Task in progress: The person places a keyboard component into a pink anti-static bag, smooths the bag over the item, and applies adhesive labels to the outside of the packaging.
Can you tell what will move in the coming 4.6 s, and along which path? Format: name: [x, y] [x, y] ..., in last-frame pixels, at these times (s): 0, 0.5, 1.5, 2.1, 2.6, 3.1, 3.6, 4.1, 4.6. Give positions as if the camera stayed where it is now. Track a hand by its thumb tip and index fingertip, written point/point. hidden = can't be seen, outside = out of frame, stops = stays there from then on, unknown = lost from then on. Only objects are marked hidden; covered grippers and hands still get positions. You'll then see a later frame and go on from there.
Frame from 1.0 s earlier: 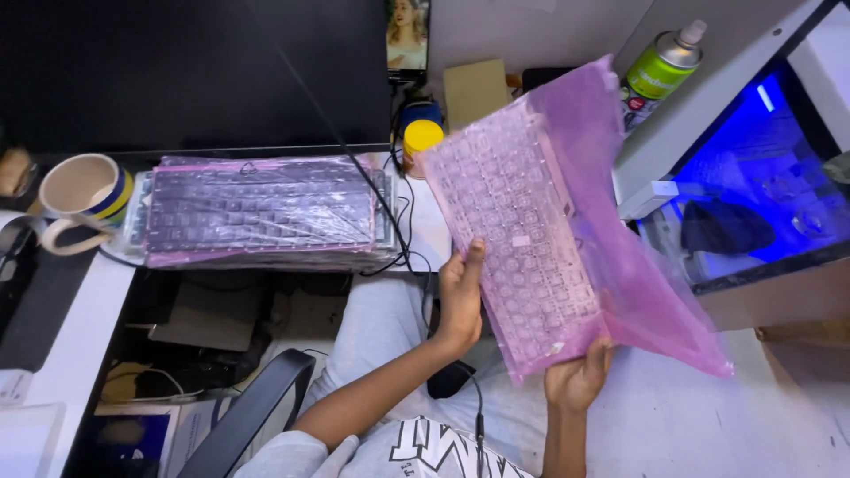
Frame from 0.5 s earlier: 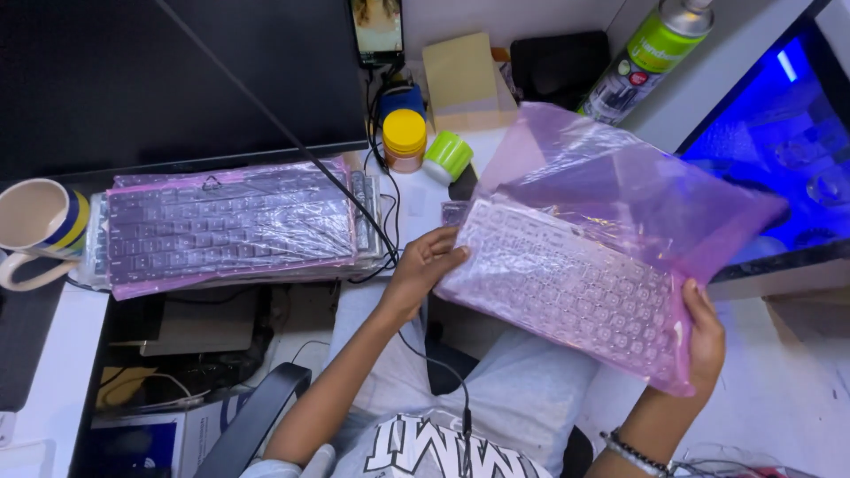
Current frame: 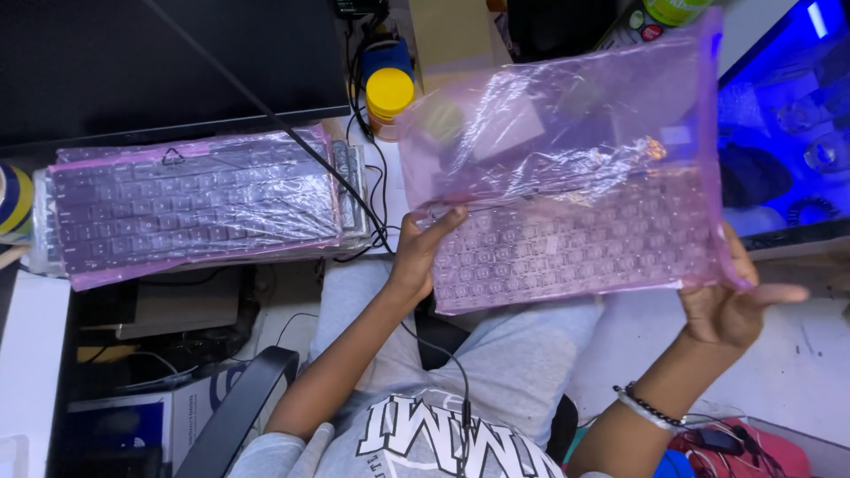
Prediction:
keyboard in pink anti-static bag: [564, 199] [599, 196] [548, 267] [538, 276] [539, 282] [541, 282] [542, 284] [539, 286] [534, 288]
left hand: [464, 213]/[466, 201] [470, 235]/[425, 195] [515, 171]/[509, 166] [541, 203]/[534, 174] [533, 217]/[528, 191] [530, 204]/[535, 184] [526, 201]/[537, 201] [509, 201]/[525, 202] [468, 213]/[481, 216]
right hand: [796, 291]/[707, 210] [726, 197]/[742, 192] [601, 195]/[603, 186] [584, 190]/[597, 171] [582, 193]/[593, 179] [596, 188]/[587, 189] [609, 193]/[597, 195] [607, 224]/[594, 214] [607, 229]/[589, 217]

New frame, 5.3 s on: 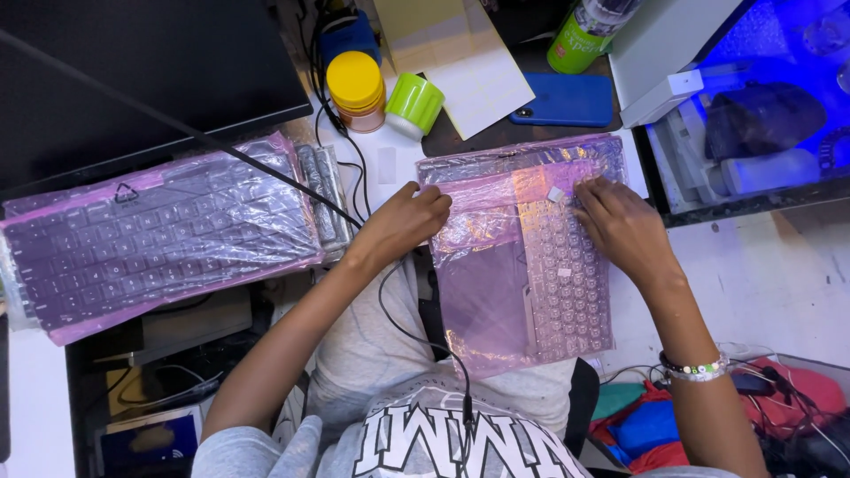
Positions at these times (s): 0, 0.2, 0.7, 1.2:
left hand: [423, 215]/[434, 217] [421, 216]/[428, 222] [553, 233]/[548, 181] [550, 233]/[526, 197]

